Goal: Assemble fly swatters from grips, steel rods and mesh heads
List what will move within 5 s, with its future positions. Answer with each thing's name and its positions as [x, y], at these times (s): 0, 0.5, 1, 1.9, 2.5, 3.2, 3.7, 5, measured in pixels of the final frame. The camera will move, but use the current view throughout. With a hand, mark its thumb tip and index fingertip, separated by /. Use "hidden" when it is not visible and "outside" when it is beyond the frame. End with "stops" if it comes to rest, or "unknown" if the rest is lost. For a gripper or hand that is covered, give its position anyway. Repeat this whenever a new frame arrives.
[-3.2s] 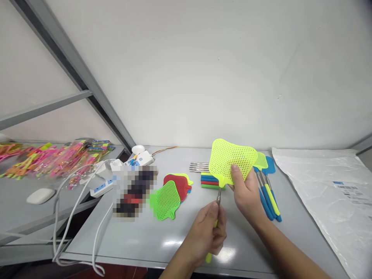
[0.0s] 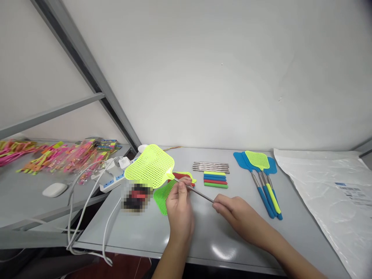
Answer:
yellow mesh swatter head: [151, 167] [119, 159] [105, 144] [85, 130] [91, 132] [111, 126] hidden [105, 114]
steel rod with yellow grip: [208, 199] [195, 193] [190, 185] [188, 181] [190, 178] [194, 176] [181, 169] [194, 178]
left hand: [182, 182]/[189, 184] [174, 178]/[183, 184] [188, 181]/[196, 185] [187, 178]/[196, 177] [195, 179]/[203, 177] [220, 181]/[227, 183] [203, 173]/[211, 179] [220, 188]/[230, 195]
right hand: [216, 203]/[220, 215] [214, 203]/[221, 214] [221, 203]/[227, 213] [234, 204]/[241, 214] [245, 203]/[248, 210] [251, 207]/[254, 212] [260, 209]/[263, 213] [248, 217]/[251, 228]

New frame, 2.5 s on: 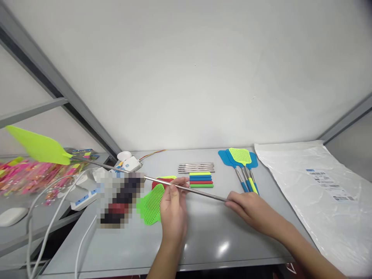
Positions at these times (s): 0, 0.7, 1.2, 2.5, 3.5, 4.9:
yellow mesh swatter head: [40, 146] [65, 137] hidden [58, 123] [103, 132] [180, 185]
steel rod with yellow grip: [171, 184] [176, 181] [159, 176] [177, 183] [195, 189] [225, 213]
left hand: [175, 184]/[184, 181] [202, 183]/[209, 185] [183, 178]/[192, 182] [203, 191]/[213, 196] [199, 187]/[203, 203] [187, 190]/[186, 180]
right hand: [227, 202]/[231, 208] [234, 204]/[238, 209] [242, 206]/[246, 209] [232, 215]/[236, 225] [233, 215]/[238, 227] [224, 216]/[231, 227]

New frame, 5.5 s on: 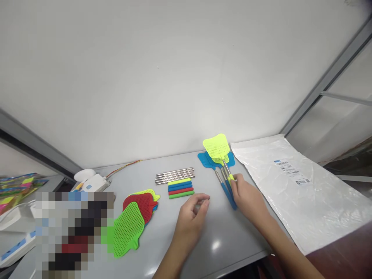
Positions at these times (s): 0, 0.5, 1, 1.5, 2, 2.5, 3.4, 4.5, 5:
yellow mesh swatter head: [216, 147] [215, 154] [217, 159] stops
steel rod with yellow grip: [231, 177] [225, 177] [228, 185] stops
green mesh swatter head: [125, 230] [125, 230] [125, 230] [125, 230] [125, 230] [127, 232] [133, 213] [129, 216] [130, 218]
telescopic steel rod: hidden hidden hidden hidden hidden hidden [174, 175] [191, 198] [182, 211]
green handle grip: [181, 195] [181, 195] [181, 195] [181, 195] [181, 195] [181, 195] [181, 195] [177, 200] [165, 212]
red mesh swatter head: [141, 206] [141, 206] [141, 206] [141, 206] [141, 206] [141, 206] [134, 198] [136, 190] [136, 190]
left hand: [208, 201]/[211, 199] [208, 204]/[211, 209] [221, 209]/[222, 195] [239, 208]/[238, 191] [241, 211]/[238, 194] [131, 261]/[133, 241] [155, 212]/[154, 194] [142, 230]/[147, 216] [166, 214]/[173, 203]
right hand: [232, 180]/[232, 182] [227, 179]/[227, 182] [240, 185]/[237, 184] [241, 204]/[234, 188] [241, 208]/[236, 193] [205, 218]/[199, 209] [168, 172]/[172, 174] [182, 201]/[181, 200] [170, 217]/[166, 213]

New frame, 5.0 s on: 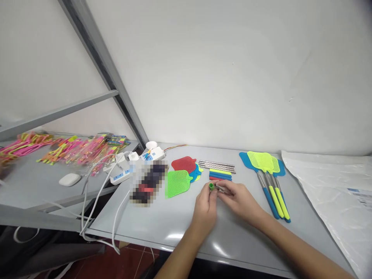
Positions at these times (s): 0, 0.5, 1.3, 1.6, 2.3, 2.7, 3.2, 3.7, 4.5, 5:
green mesh swatter head: [178, 183] [178, 183] [178, 183] [178, 183] [178, 183] [178, 183] [178, 183] [178, 183] [178, 189] [248, 155]
telescopic steel rod: [228, 191] [242, 170] [240, 174] [235, 178] [228, 181] [217, 191] [210, 197] [188, 191] [162, 205] [220, 189]
green handle grip: [212, 188] [219, 197] [223, 199] [222, 198] [210, 202] [201, 207] [199, 210] [186, 217] [173, 230] hidden
left hand: [214, 189]/[219, 183] [222, 197]/[226, 202] [224, 199]/[229, 203] [225, 200]/[231, 198] [194, 184]/[212, 187] [190, 183]/[205, 188] [188, 182]/[202, 193] [183, 199]/[195, 219] [165, 202]/[171, 215] [220, 192]/[225, 206]
right hand: [218, 192]/[213, 189] [241, 154]/[238, 172] [231, 167]/[232, 184] [224, 172]/[226, 189] [233, 155]/[228, 171] [220, 169]/[215, 187] [208, 178]/[209, 196] [185, 169]/[178, 182] [178, 183]/[189, 182] [247, 165]/[248, 173]

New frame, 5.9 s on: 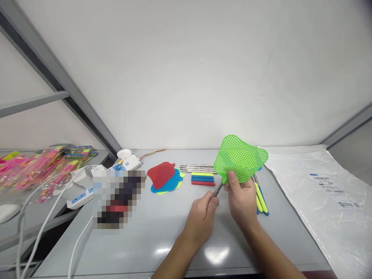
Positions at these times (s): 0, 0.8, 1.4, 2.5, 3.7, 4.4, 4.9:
green mesh swatter head: [239, 160] [218, 160] [169, 155] [135, 181] [47, 171] outside outside
telescopic steel rod: [215, 194] [206, 195] [191, 185] [192, 209] [174, 200] [148, 197] [145, 197]
green handle grip: hidden [190, 240] [206, 206] hidden hidden hidden hidden
left hand: [216, 197]/[217, 210] [207, 195]/[205, 213] [192, 187]/[206, 183] [158, 194]/[172, 197] [166, 196]/[181, 201] [166, 196]/[181, 204] [120, 193]/[141, 202]
right hand: [229, 172]/[230, 184] [212, 173]/[209, 171] [202, 189]/[198, 182] [213, 222]/[213, 232] [218, 213]/[223, 222] [218, 207]/[223, 215] [250, 210]/[252, 214]

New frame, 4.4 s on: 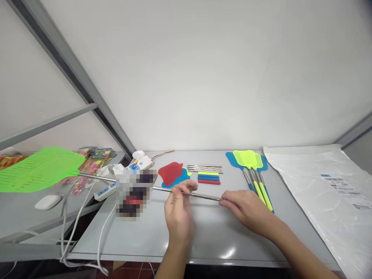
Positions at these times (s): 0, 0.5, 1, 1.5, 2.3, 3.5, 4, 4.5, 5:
green mesh swatter head: [41, 170] [31, 161] [40, 147] [72, 146] [90, 146] [129, 162] [137, 174] [187, 190] [191, 185]
telescopic steel rod: [160, 188] [157, 188] [161, 182] [168, 179] [171, 175] [200, 189] [205, 195] [229, 205] [227, 202]
green handle grip: hidden hidden hidden hidden [265, 198] [252, 207] [254, 209] [248, 210] [241, 208]
left hand: [175, 187]/[188, 195] [139, 183]/[155, 191] [186, 187]/[200, 191] [186, 183]/[197, 184] [187, 175]/[197, 179] [216, 188]/[230, 191] [165, 179]/[178, 176] [217, 197]/[223, 187] [188, 184]/[185, 174]
right hand: [221, 200]/[225, 208] [251, 205]/[254, 209] [249, 204]/[250, 207] [265, 205]/[263, 205] [267, 201]/[262, 200] [251, 209]/[252, 213] [253, 212]/[251, 213] [246, 212]/[244, 217] [239, 210]/[243, 219]

